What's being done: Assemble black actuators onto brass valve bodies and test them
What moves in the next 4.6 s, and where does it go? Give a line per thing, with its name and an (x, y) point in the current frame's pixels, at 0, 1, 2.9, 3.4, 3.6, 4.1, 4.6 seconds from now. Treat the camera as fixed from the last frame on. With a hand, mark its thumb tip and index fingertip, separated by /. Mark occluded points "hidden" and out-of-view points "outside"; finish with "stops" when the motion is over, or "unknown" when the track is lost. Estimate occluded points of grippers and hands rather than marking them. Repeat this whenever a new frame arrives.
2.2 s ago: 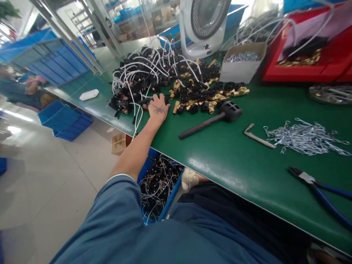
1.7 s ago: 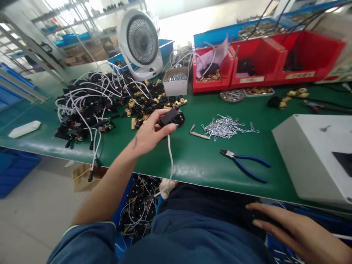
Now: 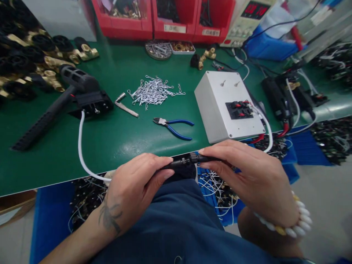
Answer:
black actuator with white cable: (92, 104) (94, 102) (148, 147) (143, 135) (142, 132) (144, 148) (142, 135)
white test lead with black connector: (268, 149) (232, 152) stops
left hand: (172, 169)/(172, 163) (108, 114)/(99, 103) unknown
right hand: (207, 160)/(202, 155) (226, 101)/(219, 95) (230, 76)/(227, 85) (241, 70)/(239, 70) (208, 121)/(220, 57) (145, 160)/(144, 128) (147, 133)/(150, 120)

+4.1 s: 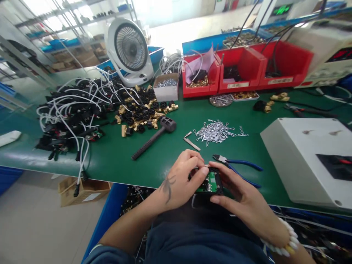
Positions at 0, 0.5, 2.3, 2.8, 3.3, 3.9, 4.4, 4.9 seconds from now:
black actuator with white cable: (207, 183) (202, 169) (204, 171) (204, 171) (204, 171) (202, 155) (201, 160) (203, 164)
brass valve body with black collar: (127, 131) hidden (220, 186) (223, 189) (242, 189) (226, 187) (216, 194) (216, 196)
left hand: (207, 168)/(206, 174) (136, 129)/(129, 125) unknown
right hand: (209, 194)/(207, 164) (210, 169)/(210, 157) (228, 195)/(223, 174) (229, 200)/(225, 177) (239, 202)/(240, 178) (235, 196)/(223, 182) (225, 199)/(213, 183) (225, 200)/(213, 184)

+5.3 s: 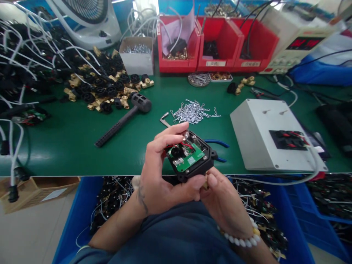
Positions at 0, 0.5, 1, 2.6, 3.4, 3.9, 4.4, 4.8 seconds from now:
black actuator with white cable: (188, 155) (186, 156) (169, 140) (180, 145) (192, 142) (199, 143) (211, 153) (183, 142)
brass valve body with black collar: (205, 181) (205, 183) (195, 178) (191, 177) (198, 163) (209, 175) (223, 186) (190, 158)
left hand: (204, 175)/(186, 139) (197, 171)/(184, 133) (148, 131)/(168, 118) (168, 148)/(181, 123) (207, 178)/(190, 122) (209, 183)/(193, 134) (220, 189)/(208, 143) (190, 162)/(178, 135)
right hand: (205, 171)/(193, 170) (211, 169)/(191, 168) (210, 180)/(191, 165) (200, 185)/(190, 164) (205, 166)/(196, 154) (252, 156)/(218, 134) (251, 131)/(216, 135) (207, 120)/(206, 115)

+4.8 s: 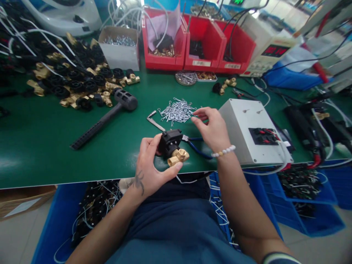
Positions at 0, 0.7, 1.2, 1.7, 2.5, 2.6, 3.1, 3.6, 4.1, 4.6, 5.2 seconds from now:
brass valve body with black collar: (178, 157) (179, 159) (180, 159) (180, 160) (181, 161) stops
blue-handled cutting pliers: (197, 144) (197, 144) (197, 144) (197, 144) (197, 144) (197, 144) (197, 146) (197, 146) (196, 147) (258, 127) (221, 137)
silver cotter pin: hidden (192, 126) (190, 131) (194, 124) (188, 135) (186, 139) (176, 150) (173, 151) (178, 146) stops
left hand: (178, 162)/(165, 134) (180, 163)/(168, 135) (181, 163)/(169, 134) (183, 165)/(170, 135) (184, 166)/(170, 135) (183, 167)/(171, 136) (184, 167)/(171, 136) (184, 167)/(172, 136) stops
right hand: (194, 119)/(193, 114) (198, 125)/(195, 126) (196, 134)/(192, 132) (194, 125)/(195, 124) (193, 133)/(187, 133) (192, 134)/(185, 134) (183, 147)/(179, 150) (178, 146)/(173, 147) (195, 150)/(197, 144) (221, 144)/(218, 136) (221, 141)/(215, 132)

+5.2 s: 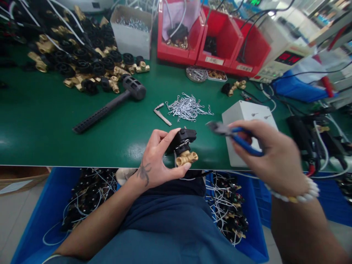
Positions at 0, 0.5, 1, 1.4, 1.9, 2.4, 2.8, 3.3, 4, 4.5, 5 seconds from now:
blue-handled cutting pliers: (234, 135) (261, 136) (308, 137) (293, 132) (220, 144) (344, 128) (336, 130) (211, 148) (211, 149) (250, 137) (245, 145)

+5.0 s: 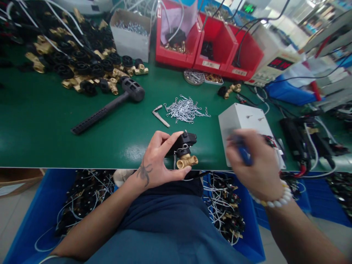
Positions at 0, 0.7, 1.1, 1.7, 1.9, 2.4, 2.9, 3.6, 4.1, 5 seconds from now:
blue-handled cutting pliers: (241, 147) (211, 151) (212, 155) (199, 143) (201, 143) hidden hidden (235, 126) (305, 132) (208, 151)
left hand: (187, 165)/(184, 133) (191, 163)/(185, 146) (192, 164)/(185, 147) (183, 159)/(173, 144) (185, 160)/(176, 144) (188, 164)/(183, 147) (187, 163)/(184, 148) (184, 160)/(176, 145) stops
right hand: (228, 143)/(224, 140) (192, 163)/(189, 147) (191, 163)/(187, 148) (194, 150)/(203, 136) (198, 143)/(199, 135) (190, 148)/(198, 153) (192, 149)/(195, 148) (228, 138)/(215, 131) (239, 139)/(242, 126) (213, 148)/(208, 142)

